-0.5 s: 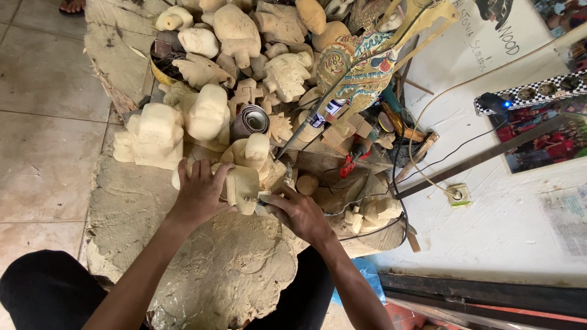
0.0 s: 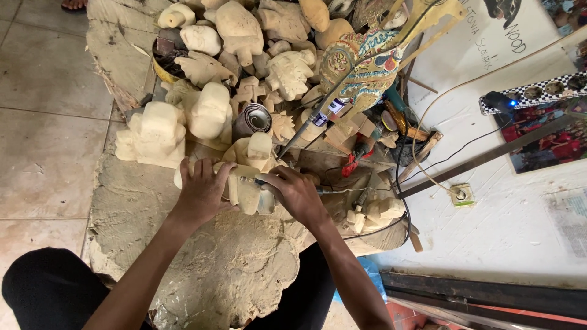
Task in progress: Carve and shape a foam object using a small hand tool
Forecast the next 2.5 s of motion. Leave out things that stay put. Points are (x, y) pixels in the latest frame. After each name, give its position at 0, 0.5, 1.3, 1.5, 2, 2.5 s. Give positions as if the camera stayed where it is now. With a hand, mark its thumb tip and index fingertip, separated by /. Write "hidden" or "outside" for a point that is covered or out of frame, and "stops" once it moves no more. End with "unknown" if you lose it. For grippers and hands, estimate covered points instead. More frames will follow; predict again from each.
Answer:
right hand: (265, 186)/(259, 179) (264, 187)/(258, 182) (271, 201)/(260, 196) (273, 198)/(257, 191) (270, 201)/(259, 196) (271, 200)/(264, 192)

